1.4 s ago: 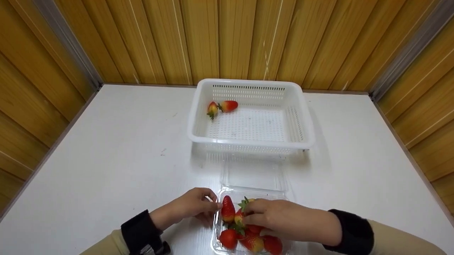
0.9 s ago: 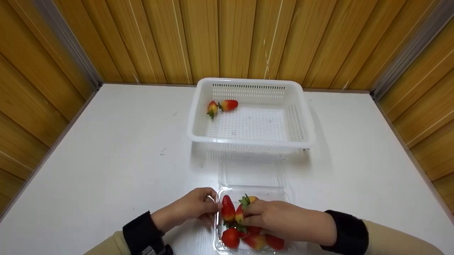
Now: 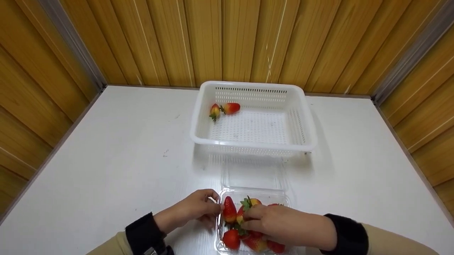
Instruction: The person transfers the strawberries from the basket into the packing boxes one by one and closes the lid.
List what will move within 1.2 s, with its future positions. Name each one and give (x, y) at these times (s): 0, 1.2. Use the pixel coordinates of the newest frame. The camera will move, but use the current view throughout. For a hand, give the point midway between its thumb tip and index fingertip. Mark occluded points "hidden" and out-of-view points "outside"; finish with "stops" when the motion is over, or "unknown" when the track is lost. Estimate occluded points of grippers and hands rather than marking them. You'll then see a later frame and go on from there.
left hand: (227, 209) (197, 106)
right hand: (256, 237) (250, 95)

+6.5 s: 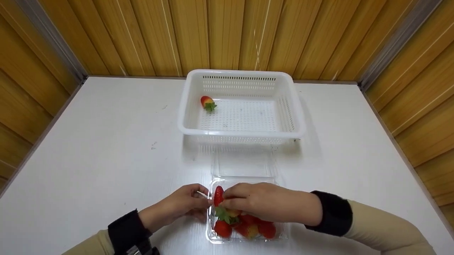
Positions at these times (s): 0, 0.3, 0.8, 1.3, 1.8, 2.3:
large red and yellow strawberry: (230, 210) (226, 214) (224, 218) (223, 218) (223, 218) (224, 213)
left hand: (217, 203) (217, 203) (216, 203) (217, 203) (217, 202) (198, 171)
right hand: (235, 211) (230, 214) (227, 220) (227, 221) (228, 219) (237, 198)

